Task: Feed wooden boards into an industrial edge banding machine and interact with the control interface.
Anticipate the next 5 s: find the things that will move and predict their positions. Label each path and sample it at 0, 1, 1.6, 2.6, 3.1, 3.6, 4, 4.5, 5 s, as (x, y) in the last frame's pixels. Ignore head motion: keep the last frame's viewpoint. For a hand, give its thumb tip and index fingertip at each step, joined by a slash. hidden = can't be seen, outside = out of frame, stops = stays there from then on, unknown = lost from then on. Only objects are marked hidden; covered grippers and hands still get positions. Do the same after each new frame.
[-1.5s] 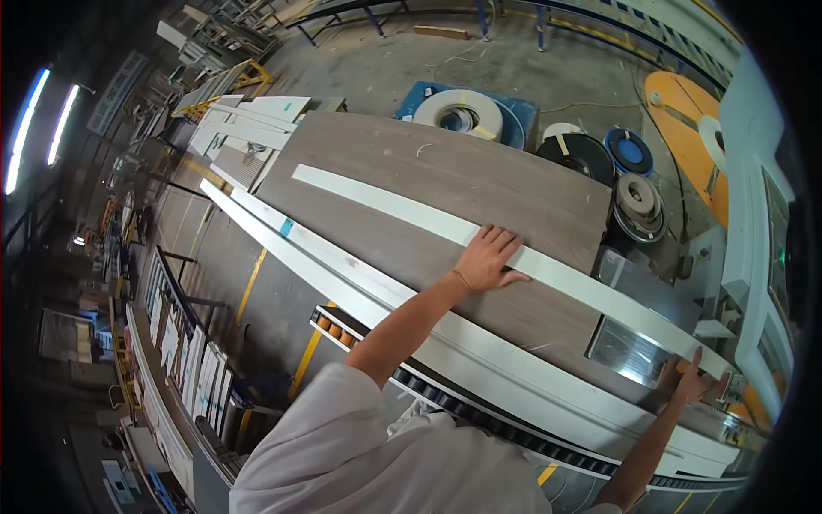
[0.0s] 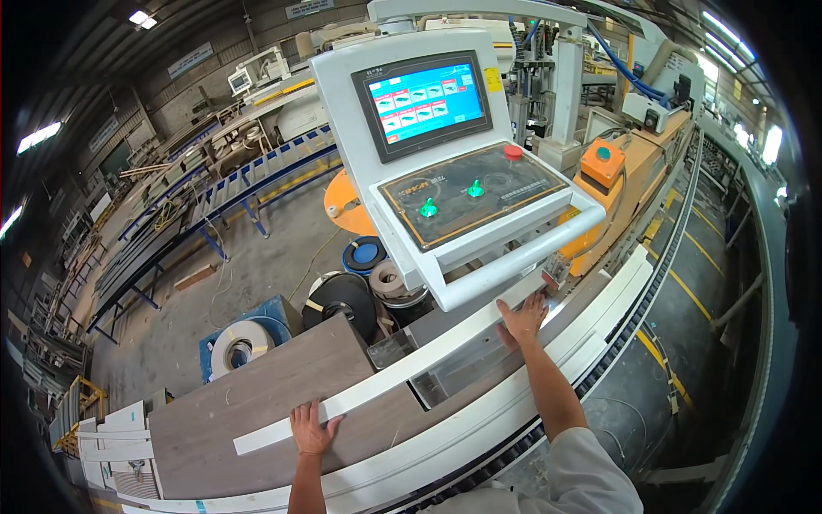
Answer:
long plain white board: (417, 362) (454, 339) (482, 320) (508, 303) (515, 299) (527, 286) hidden hidden hidden
long narrow white board: (443, 455) (443, 455) (443, 455) (443, 455) (443, 455) (443, 455) (472, 439) (457, 450) (420, 472)
left hand: (342, 418)/(317, 401) (340, 418)/(315, 401) (349, 411)/(333, 392) (438, 363)/(415, 339) (407, 396)/(390, 379) (408, 464)/(387, 446) (422, 480)/(408, 454) (399, 493)/(379, 471) (365, 507)/(345, 484)

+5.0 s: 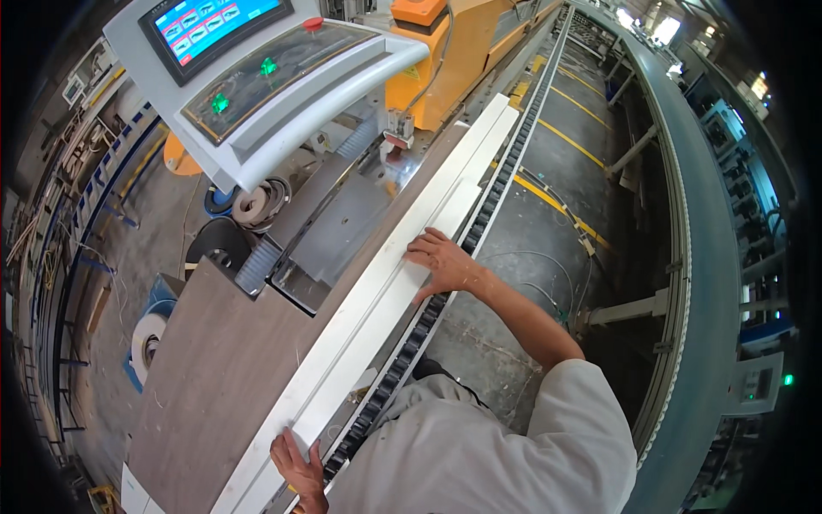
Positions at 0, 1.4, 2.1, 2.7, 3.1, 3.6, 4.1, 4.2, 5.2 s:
long narrow white board: (337, 385) outside hidden hidden hidden hidden hidden hidden hidden
left hand: (317, 445)/(285, 431) outside unknown
right hand: (417, 303)/(405, 258) (440, 387)/(421, 371) outside outside outside unknown

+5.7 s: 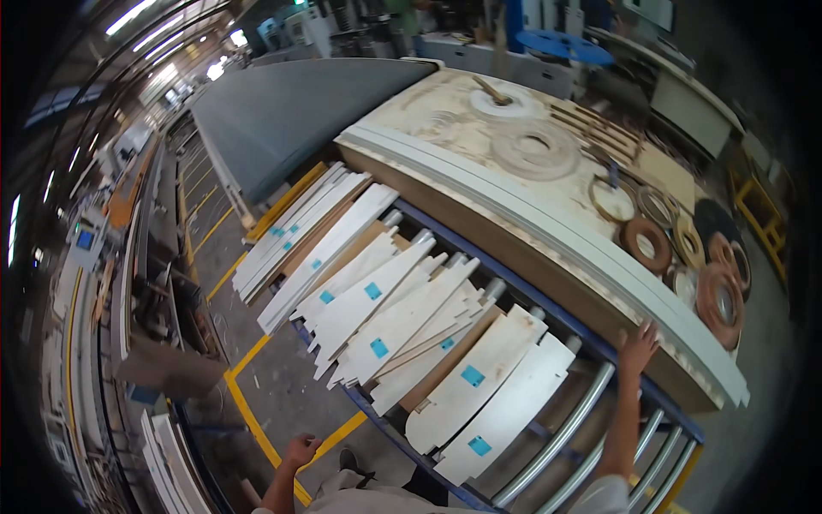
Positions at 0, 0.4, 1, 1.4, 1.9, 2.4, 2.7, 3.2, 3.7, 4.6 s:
long white board with blue label: (114, 292) (114, 292) (114, 292) (114, 292) (114, 292) (114, 292) (114, 292) (121, 249) (120, 243) (126, 254)
left hand: (318, 441)/(311, 440) (316, 456)/(312, 457) (254, 455)/(263, 462) (249, 433)/(252, 433) (187, 355)/(191, 362) (128, 283)/(124, 286) (125, 286)/(121, 299) (124, 279)/(125, 288) (123, 274)/(123, 281) (125, 289)/(118, 294)
right hand: (622, 331)/(645, 316) (481, 377)/(497, 358) (284, 387)/(287, 380) (242, 330)/(246, 327) (193, 275)/(196, 273) (201, 251)/(205, 249) (189, 223)/(191, 222) (149, 230)/(151, 229) (129, 237)/(130, 236) (126, 244)/(124, 245)

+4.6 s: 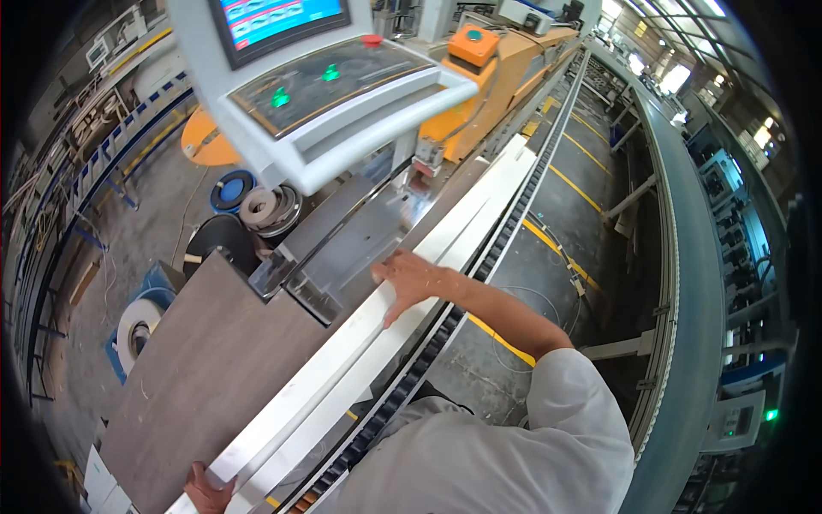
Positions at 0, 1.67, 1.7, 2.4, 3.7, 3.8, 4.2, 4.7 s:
long white board with blue label: (344, 342) (314, 307) (314, 308) (330, 299) (329, 262) (334, 251) (338, 253) (349, 238)
left hand: (235, 482)/(205, 470) (202, 440)/(181, 421) (203, 439)/(182, 419) (240, 389)/(213, 373) (247, 367)/(216, 358) stops
right hand: (386, 322)/(383, 279) (379, 211)/(413, 186) (380, 209)/(414, 184) (401, 186)/(430, 168) (382, 202)/(419, 178) stops

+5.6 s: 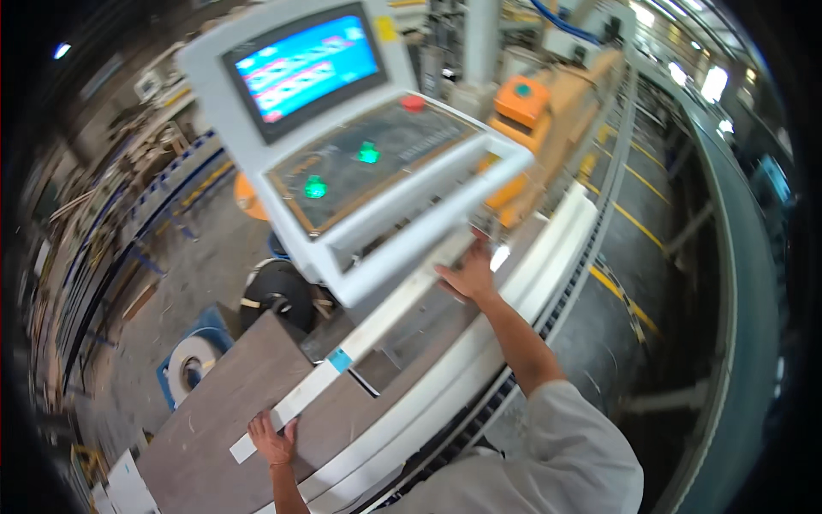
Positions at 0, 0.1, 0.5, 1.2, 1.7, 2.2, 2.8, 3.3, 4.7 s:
long white board with blue label: (417, 284) (432, 269) (444, 261) (423, 283) (419, 290) (431, 278) (449, 262) (464, 242) hidden
left hand: (299, 419)/(271, 407) (295, 418)/(266, 407) (293, 417)/(264, 406) (314, 402)/(295, 382) (352, 366)/(323, 345) (381, 340)/(353, 315) (338, 395)/(315, 381) (337, 388)/(313, 375) (335, 385)/(316, 376)
right hand: (441, 269)/(474, 240) (437, 268)/(475, 243) (438, 268)/(478, 244) (441, 270)/(479, 244) (435, 275)/(470, 253) (386, 333)/(424, 300) (426, 295)/(465, 257) (456, 259)/(507, 247) (467, 356)/(487, 334)

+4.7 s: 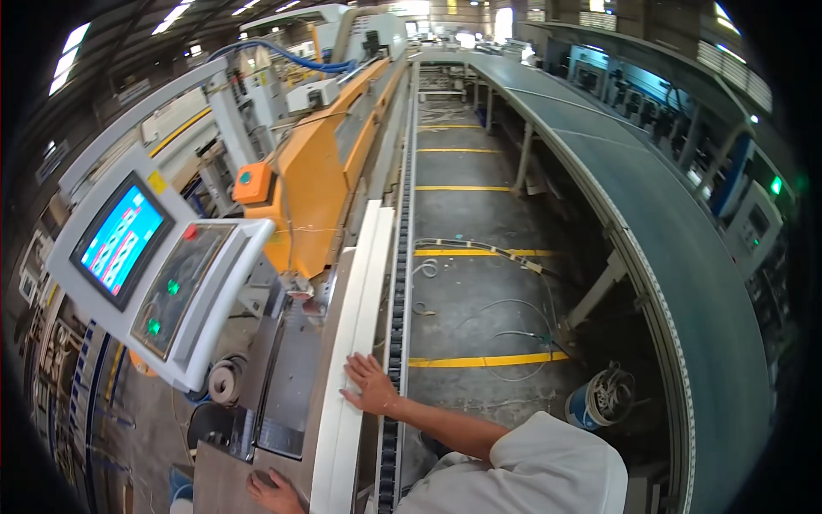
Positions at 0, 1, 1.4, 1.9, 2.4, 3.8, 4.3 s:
left hand: (270, 472)/(253, 474) (280, 473)/(261, 474) (345, 466)/(310, 464) (379, 415)/(344, 417) (478, 324)/(458, 314) (554, 167)/(548, 165) (563, 142)/(559, 139)
right hand: (341, 392)/(344, 366) (349, 393)/(351, 365) (445, 416)/(455, 394) (532, 362)/(541, 349) (570, 321)/(574, 315) (604, 214)/(613, 210) (592, 209)/(605, 210)

